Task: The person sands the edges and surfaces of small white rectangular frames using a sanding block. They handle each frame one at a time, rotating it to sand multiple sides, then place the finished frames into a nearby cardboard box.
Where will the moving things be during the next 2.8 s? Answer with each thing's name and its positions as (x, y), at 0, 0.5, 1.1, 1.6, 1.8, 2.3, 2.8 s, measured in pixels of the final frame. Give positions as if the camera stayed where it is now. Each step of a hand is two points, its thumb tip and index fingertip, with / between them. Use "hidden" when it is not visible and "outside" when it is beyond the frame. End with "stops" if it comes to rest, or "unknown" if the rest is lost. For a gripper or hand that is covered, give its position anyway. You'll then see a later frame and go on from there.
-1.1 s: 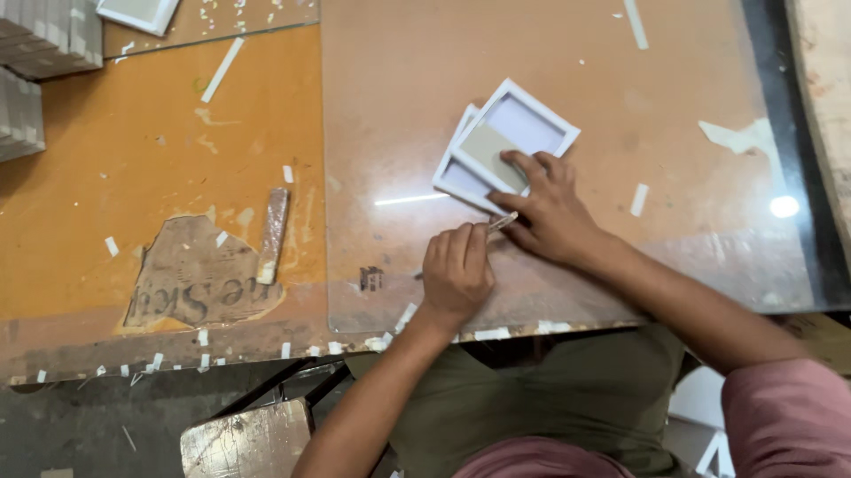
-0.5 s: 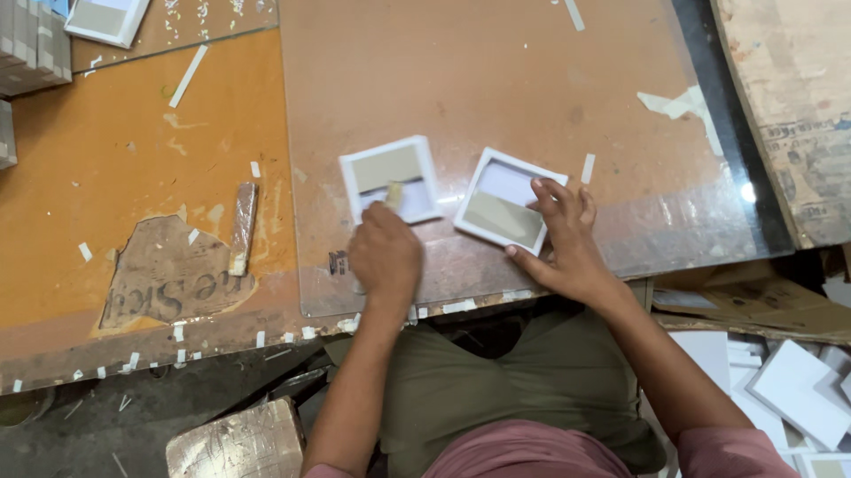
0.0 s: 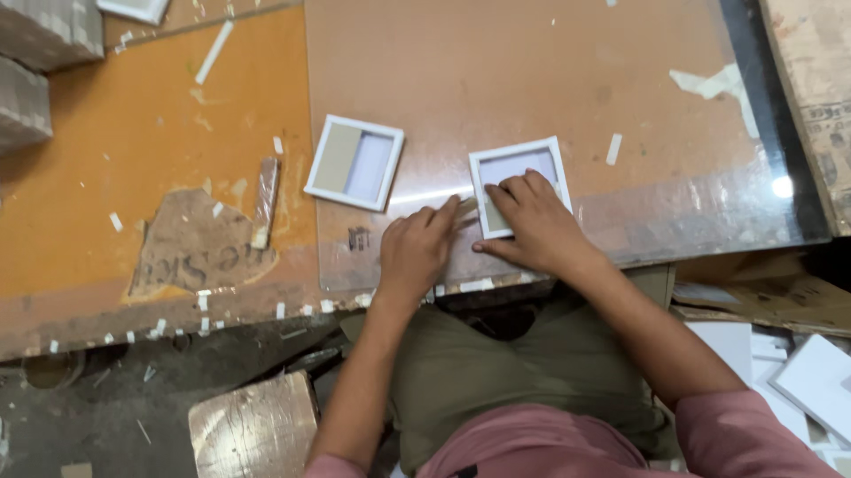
small white square frame: (520, 186) (513, 187) (501, 205) (508, 227) (511, 230) (488, 207) (478, 219)
flat tan sanding block: (463, 211) (473, 191) (510, 249) (486, 200) (494, 209) (481, 228) (414, 118)
left hand: (450, 228)/(455, 199) (460, 207)/(471, 183) (494, 262)/(502, 232) (471, 208)/(471, 190) (476, 223)/(468, 208) (484, 245)/(480, 210) (426, 136)/(420, 110)
right hand: (479, 248)/(492, 187) (478, 249)/(488, 189) (514, 272)/(488, 196) (522, 286)/(494, 218) (529, 283)/(496, 221) (495, 270)/(492, 222) (503, 266)/(486, 221)

